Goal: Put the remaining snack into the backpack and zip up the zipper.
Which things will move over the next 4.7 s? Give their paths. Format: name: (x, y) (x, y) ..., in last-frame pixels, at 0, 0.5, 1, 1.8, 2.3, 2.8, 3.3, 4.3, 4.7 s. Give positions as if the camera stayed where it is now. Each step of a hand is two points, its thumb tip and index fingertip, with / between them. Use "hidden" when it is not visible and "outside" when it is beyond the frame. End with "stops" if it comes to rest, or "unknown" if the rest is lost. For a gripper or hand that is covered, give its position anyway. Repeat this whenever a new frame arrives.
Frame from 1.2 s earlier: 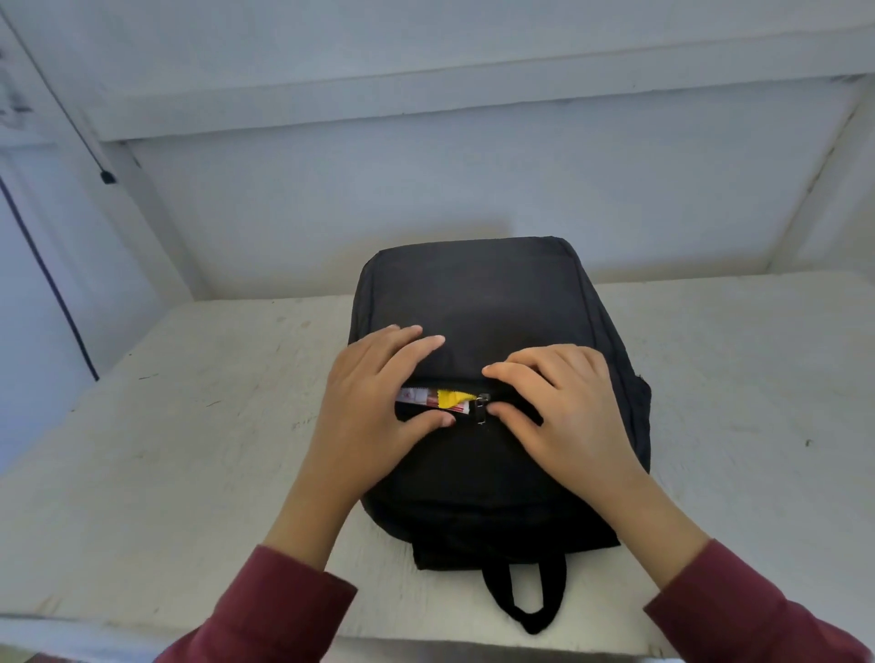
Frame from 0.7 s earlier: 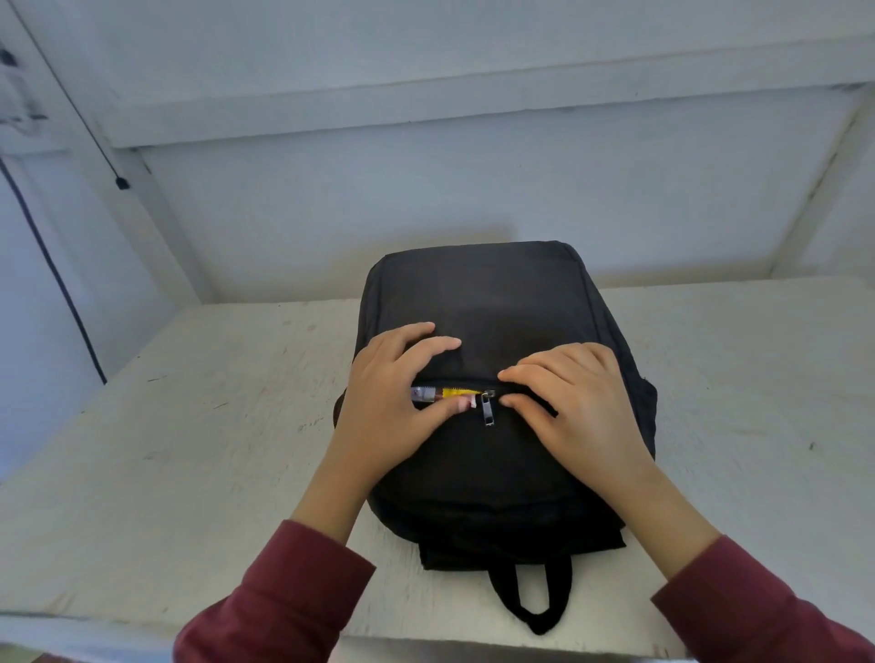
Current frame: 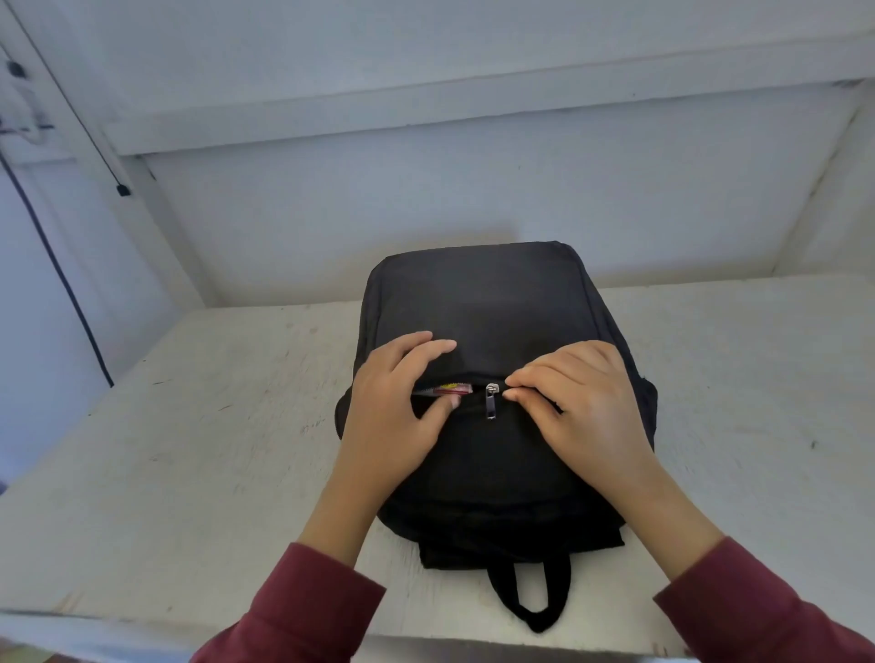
left hand: (456, 393)/(451, 341) (510, 404)/(474, 407) (412, 406)/(408, 418) (491, 423)/(491, 368) (483, 434)/(479, 380) (483, 436)/(479, 383) (571, 551)/(580, 518) (462, 511)/(446, 540) (453, 530)/(438, 558)
right hand: (512, 378)/(514, 380) (514, 371)/(515, 369) (515, 371)/(516, 371) (647, 377)/(632, 351) (651, 396)/(644, 415) (662, 433)/(687, 468) (601, 527)/(648, 569) (596, 512)/(601, 506) (518, 522)/(480, 494)

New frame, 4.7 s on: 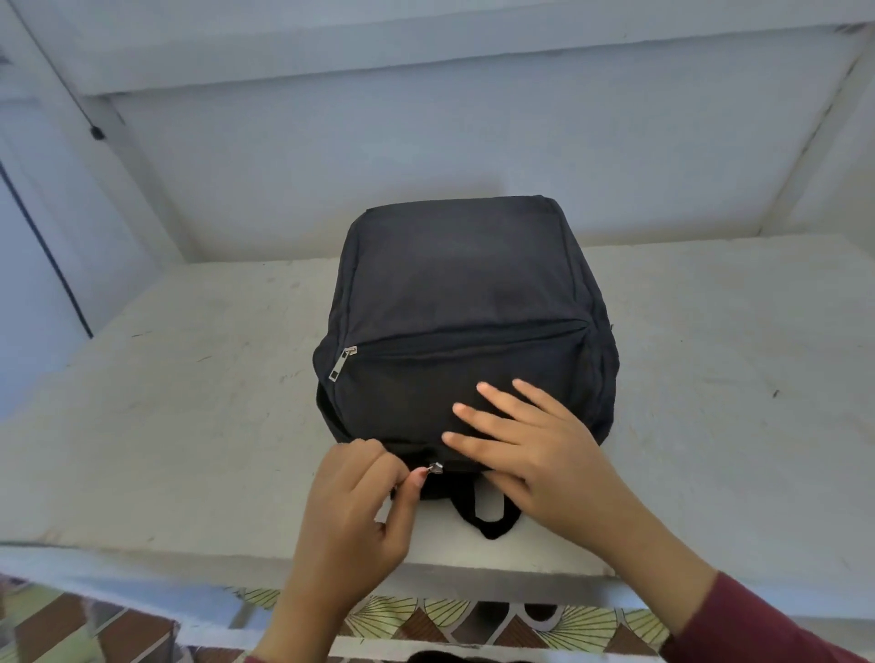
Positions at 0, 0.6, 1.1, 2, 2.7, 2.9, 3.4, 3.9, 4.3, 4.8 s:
black backpack: (468, 338) (466, 336) (468, 337) (466, 313) (479, 151) (461, 128) (456, 128) (456, 155) (457, 151) (457, 148)
left hand: (417, 461)/(403, 487) (292, 380)/(282, 397) (310, 341)/(312, 334) (409, 400)/(437, 368) (378, 24)/outside outside (405, 65)/(391, 1) (426, 151)/(411, 90) (428, 175)/(405, 108) (404, 325)/(372, 272)
right hand: (482, 457)/(448, 433) (494, 450)/(460, 432) (500, 452)/(468, 435) (575, 367)/(543, 349) outside (527, 126)/outside (520, 96)/(563, 4) (496, 103)/(532, 24) (502, 124)/(536, 56) (508, 341)/(519, 298)

